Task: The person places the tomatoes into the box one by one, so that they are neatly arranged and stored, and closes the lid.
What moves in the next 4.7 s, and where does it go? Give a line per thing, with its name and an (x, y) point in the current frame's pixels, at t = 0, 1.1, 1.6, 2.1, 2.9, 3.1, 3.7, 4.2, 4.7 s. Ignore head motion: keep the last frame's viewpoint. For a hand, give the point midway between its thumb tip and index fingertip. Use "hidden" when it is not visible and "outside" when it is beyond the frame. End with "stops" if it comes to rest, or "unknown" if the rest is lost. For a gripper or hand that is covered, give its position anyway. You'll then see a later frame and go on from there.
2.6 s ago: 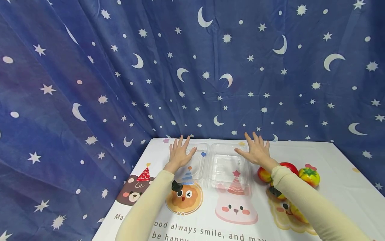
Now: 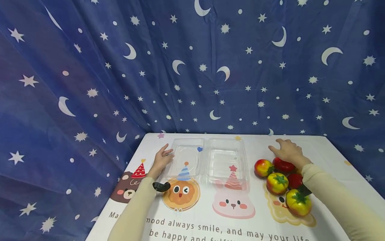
red and yellow tomato: hidden hidden hidden hidden (279, 139) (270, 138) (245, 136) (230, 142) (224, 145)

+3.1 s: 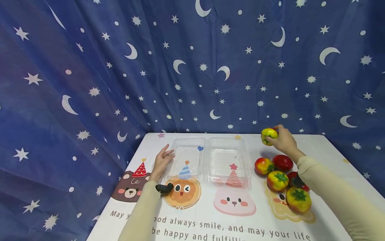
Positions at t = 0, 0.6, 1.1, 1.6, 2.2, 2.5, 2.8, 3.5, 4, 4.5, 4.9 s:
red and yellow tomato: (269, 137) (246, 135) (231, 140) (224, 144) (218, 149) stops
right hand: (270, 134) (247, 132) (232, 138) (225, 141) (218, 146) (218, 146) (218, 145) (220, 144) stops

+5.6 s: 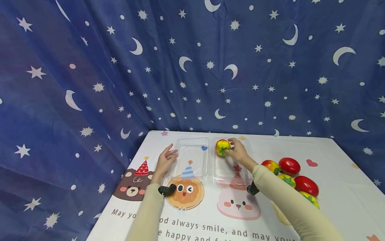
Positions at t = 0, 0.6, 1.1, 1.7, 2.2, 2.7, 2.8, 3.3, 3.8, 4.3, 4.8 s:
red and yellow tomato: (289, 166) (289, 166) (289, 166) (289, 166) (289, 166) (289, 166) (289, 166) (290, 165) (290, 164) (290, 158) (283, 152)
right hand: (226, 145) (225, 145) (227, 146) (245, 144) (275, 148) (287, 155) (288, 157) (292, 163) (291, 163) (292, 156) (284, 148)

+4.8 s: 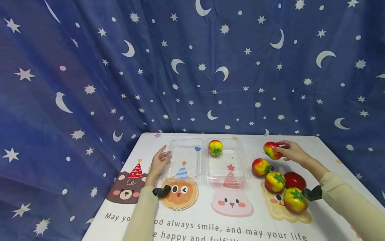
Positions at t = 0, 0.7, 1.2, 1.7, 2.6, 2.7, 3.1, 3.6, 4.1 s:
red and yellow tomato: (273, 150) (269, 149) (266, 147) (257, 145) (238, 142) (236, 143) (232, 147) stops
right hand: (274, 146) (270, 141) (265, 142) (257, 141) (240, 140) (238, 141) (232, 145) stops

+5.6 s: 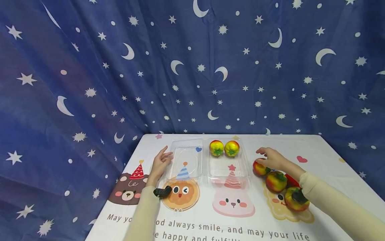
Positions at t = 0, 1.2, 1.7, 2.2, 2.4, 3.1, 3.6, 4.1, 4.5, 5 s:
red and yellow tomato: (262, 168) (261, 168) (260, 154) (250, 147) (245, 146) (224, 148) (220, 152) (219, 155) stops
right hand: (254, 157) (257, 166) (257, 152) (247, 145) (241, 145) (221, 149) (218, 152) (217, 154) (217, 155) (217, 158)

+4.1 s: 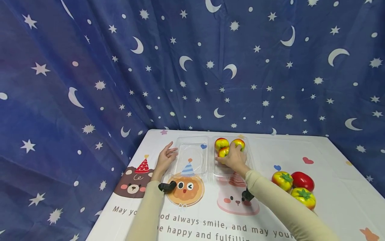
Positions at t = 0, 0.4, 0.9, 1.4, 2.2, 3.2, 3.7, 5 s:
right hand: (223, 152) (223, 153) (223, 156) (223, 153) (224, 154) (225, 154) (230, 153) (294, 163)

